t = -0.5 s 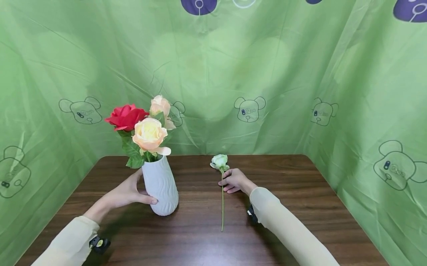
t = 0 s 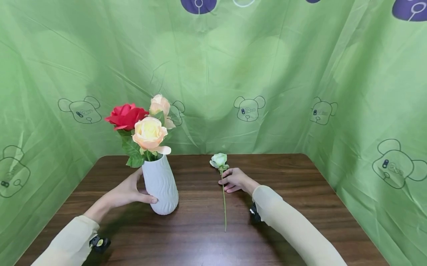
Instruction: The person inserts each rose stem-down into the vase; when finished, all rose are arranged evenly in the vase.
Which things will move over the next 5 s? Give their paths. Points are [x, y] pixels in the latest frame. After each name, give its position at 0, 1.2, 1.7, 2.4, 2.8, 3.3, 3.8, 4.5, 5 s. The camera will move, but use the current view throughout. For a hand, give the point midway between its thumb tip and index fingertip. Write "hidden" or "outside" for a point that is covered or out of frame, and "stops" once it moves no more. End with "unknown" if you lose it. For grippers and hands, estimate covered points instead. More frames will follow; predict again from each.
pale green rose: [222, 177] [226, 138] [243, 127] [239, 117] [233, 114] [222, 108] [206, 109] [184, 115] [172, 118]
right hand: [220, 181] [221, 145] [234, 132] [228, 122] [222, 121] [211, 116] [194, 120] [177, 130] [166, 137]

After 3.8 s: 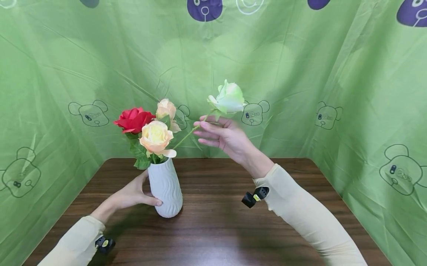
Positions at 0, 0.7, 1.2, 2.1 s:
pale green rose: [211, 113] [190, 119] [178, 121] [178, 130]
right hand: [200, 124] [183, 133] [171, 140] [199, 152]

